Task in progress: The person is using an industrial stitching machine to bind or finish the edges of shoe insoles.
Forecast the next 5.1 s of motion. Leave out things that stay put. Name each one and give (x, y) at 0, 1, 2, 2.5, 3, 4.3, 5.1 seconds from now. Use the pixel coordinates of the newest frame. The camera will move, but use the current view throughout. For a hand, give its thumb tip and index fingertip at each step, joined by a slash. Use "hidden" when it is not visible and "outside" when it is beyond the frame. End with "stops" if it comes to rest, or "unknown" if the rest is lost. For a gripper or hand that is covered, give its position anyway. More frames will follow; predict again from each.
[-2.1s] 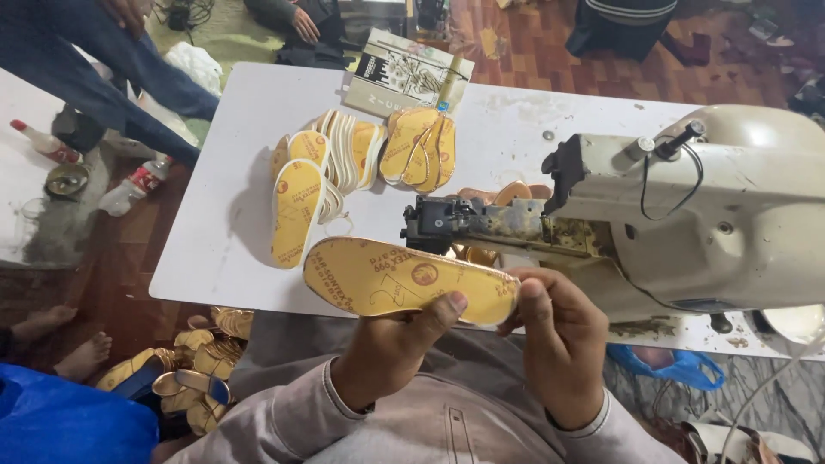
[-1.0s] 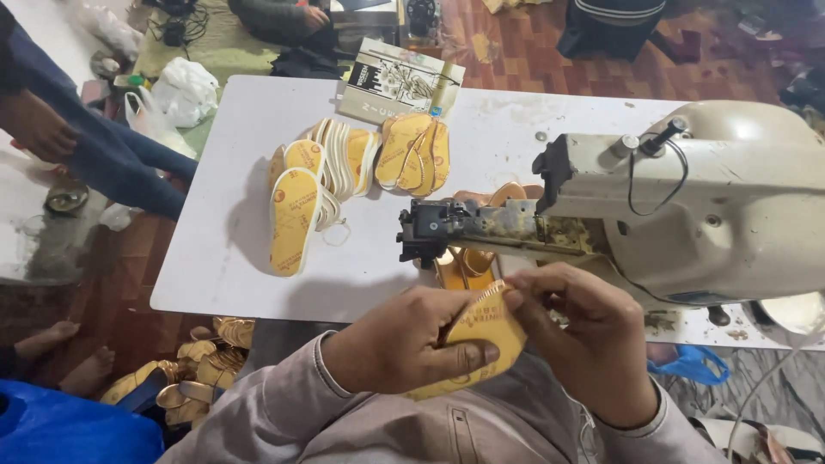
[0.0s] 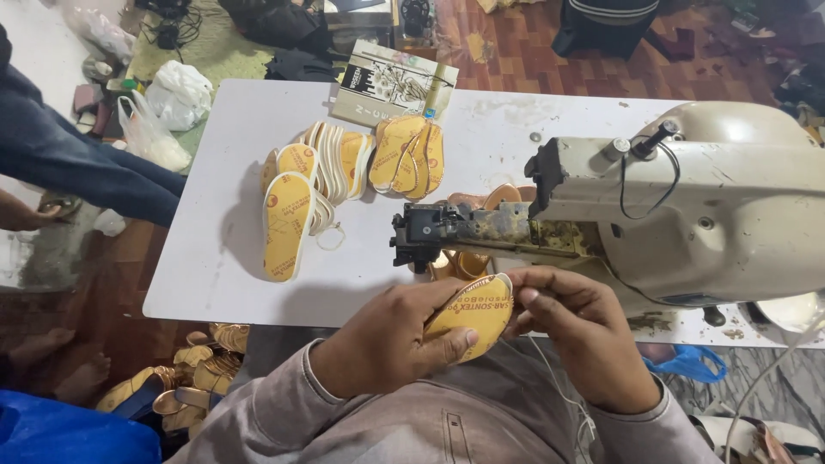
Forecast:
yellow insole with gold edging: (464, 322) (491, 305) (521, 324) (532, 322) (477, 329) (434, 291) (429, 298)
left hand: (476, 339)/(480, 309) (487, 304)/(499, 272) (511, 320)/(526, 304) (549, 318)/(549, 294) (499, 323)/(500, 297) (452, 279)/(446, 253) (445, 282)/(447, 263)
right hand: (525, 297)/(502, 279) outside (807, 343)/(806, 303) outside (551, 340)/(530, 295) (540, 314)/(500, 285) (497, 314)/(479, 297)

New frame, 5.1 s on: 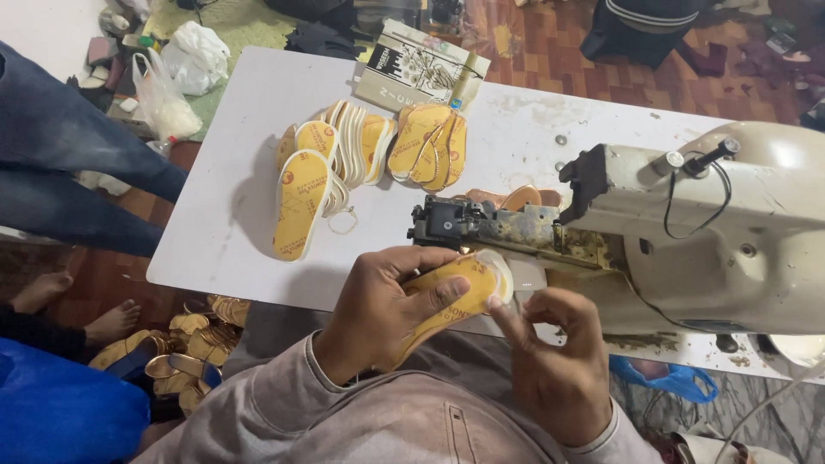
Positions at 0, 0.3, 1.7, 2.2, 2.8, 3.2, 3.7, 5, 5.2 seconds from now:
yellow insole with gold edging: (445, 299) (459, 294) (460, 270) (459, 259) (483, 274) (472, 262) (483, 268) (554, 319) (542, 316)
left hand: (465, 284)/(466, 264) (479, 284)/(474, 253) (470, 267)/(455, 234) (461, 255)/(448, 227) (486, 278)/(471, 245) (473, 262)/(460, 228) (488, 278)/(476, 241) (549, 336)/(556, 277) (544, 304)/(550, 276)
right hand: (514, 322)/(498, 303) (539, 290)/(525, 258) (537, 272)/(526, 249) (516, 284)/(510, 263) (542, 315)/(539, 257) (531, 298)/(525, 265) (571, 294)/(504, 240) (613, 331)/(676, 282) (787, 348)/(785, 320)

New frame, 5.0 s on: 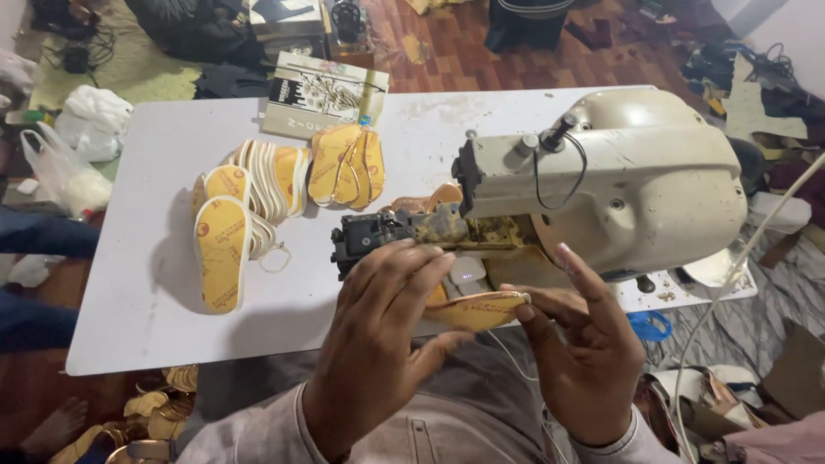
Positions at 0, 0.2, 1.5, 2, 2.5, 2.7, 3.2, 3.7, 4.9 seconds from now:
yellow insole with gold edging: (464, 309) (457, 309) (536, 331) (560, 331) (502, 324) (501, 320) (518, 323) (500, 320) (487, 316)
left hand: (462, 327)/(453, 271) (454, 298)/(459, 269) (556, 326)/(552, 298) (586, 325)/(579, 292) (540, 323)/(530, 289) (537, 317)/(525, 283) (548, 322)/(535, 286) (534, 314)/(522, 285) (519, 311)/(507, 277)
right hand: (520, 308)/(560, 250) (655, 286)/(651, 261) (725, 323)/(712, 287) (664, 380)/(684, 319) (557, 320)/(572, 325) (556, 313)/(570, 303) (571, 326)/(588, 320) (566, 309)/(577, 315) (564, 298)/(583, 314)

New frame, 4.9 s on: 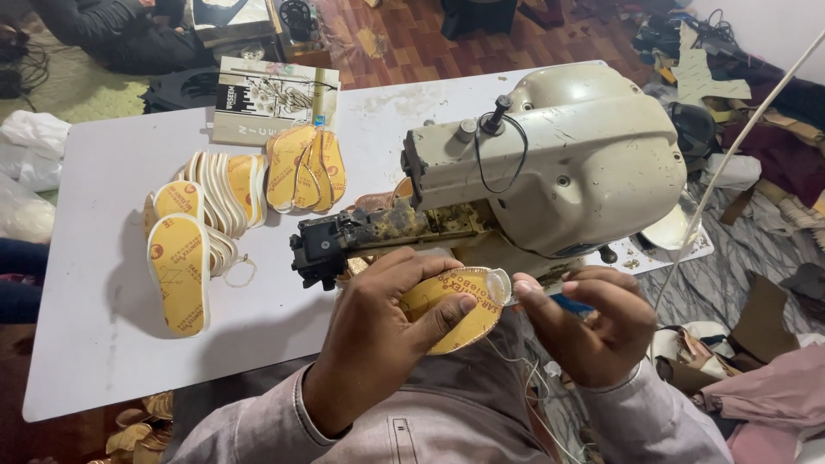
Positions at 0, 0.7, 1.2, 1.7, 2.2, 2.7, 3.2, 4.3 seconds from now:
yellow insole with gold edging: (441, 307) (434, 295) (410, 285) (393, 285) (379, 284) (364, 287) (239, 267) (258, 174)
yellow insole with white edging: (179, 275) (179, 275) (179, 275) (179, 275) (179, 275) (179, 275) (179, 275) (276, 338)
left hand: (470, 299)/(458, 266) (464, 292)/(447, 258) (437, 275)/(417, 249) (423, 281)/(407, 254) (405, 275)/(386, 249) (390, 284)/(372, 256) (229, 272)/(217, 239) (292, 392)/(273, 277)
right hand: (521, 278)/(538, 293) (550, 284)/(492, 268) (533, 274)/(477, 265) (486, 272)/(446, 250) (487, 270)/(438, 258) (466, 286)/(423, 279) (487, 285)/(453, 279) (335, 340)/(353, 225)

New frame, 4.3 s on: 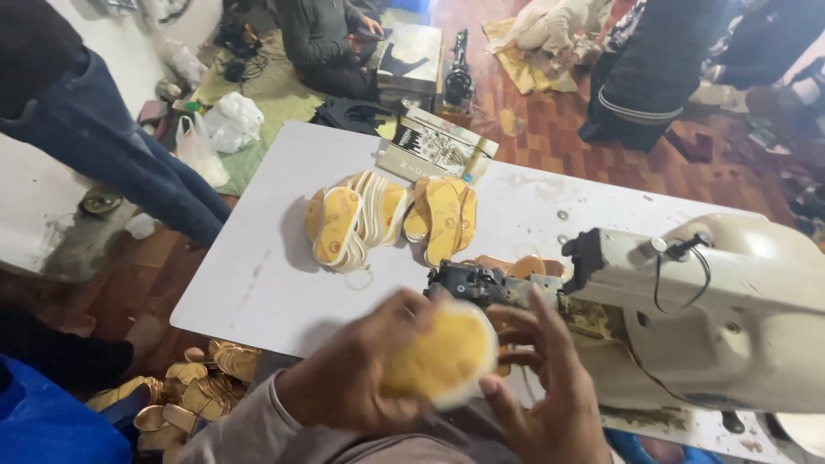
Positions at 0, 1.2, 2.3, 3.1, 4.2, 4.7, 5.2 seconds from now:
yellow insole with white edging: (436, 354) (500, 298) (498, 328) (458, 289) (462, 280) (457, 259) (439, 247)
left hand: (430, 408)/(444, 302) (505, 317)/(503, 295) (505, 355)/(495, 328) (449, 288)/(435, 260) (461, 279)/(448, 252) (460, 248)/(452, 241) (441, 241)/(430, 240)
right hand: (483, 380)/(533, 289) (565, 402)/(566, 360) (527, 361)/(497, 382) (648, 308)/(736, 226) (606, 305)/(670, 229) (602, 302)/(672, 228) (597, 292)/(671, 226)

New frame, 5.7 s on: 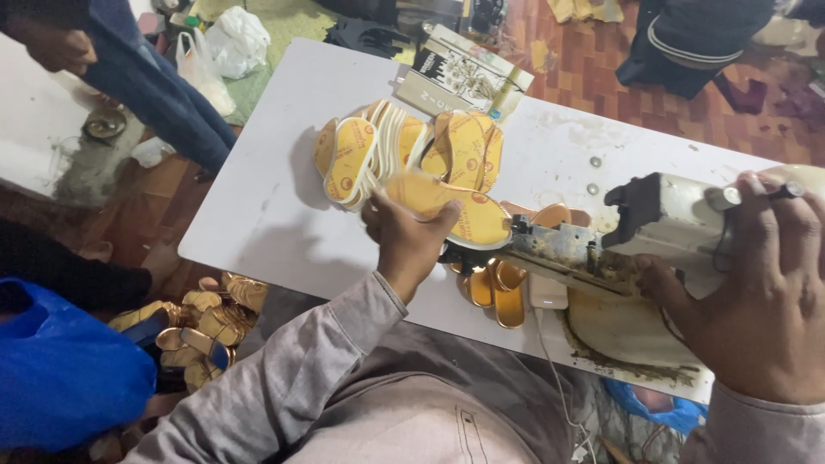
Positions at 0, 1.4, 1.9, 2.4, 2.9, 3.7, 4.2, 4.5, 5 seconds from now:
yellow insole with white edging: (449, 209) (482, 253) (485, 217) (465, 195) (469, 204) (446, 197) (441, 207) (454, 217) (452, 250)
left hand: (459, 208)/(378, 188) (487, 252)/(467, 214) (487, 208)/(475, 200) (469, 190)/(452, 193) (474, 202)/(449, 200) (458, 201)/(432, 211) (455, 214)/(343, 189) (499, 218)/(491, 205) (497, 218)/(472, 222)

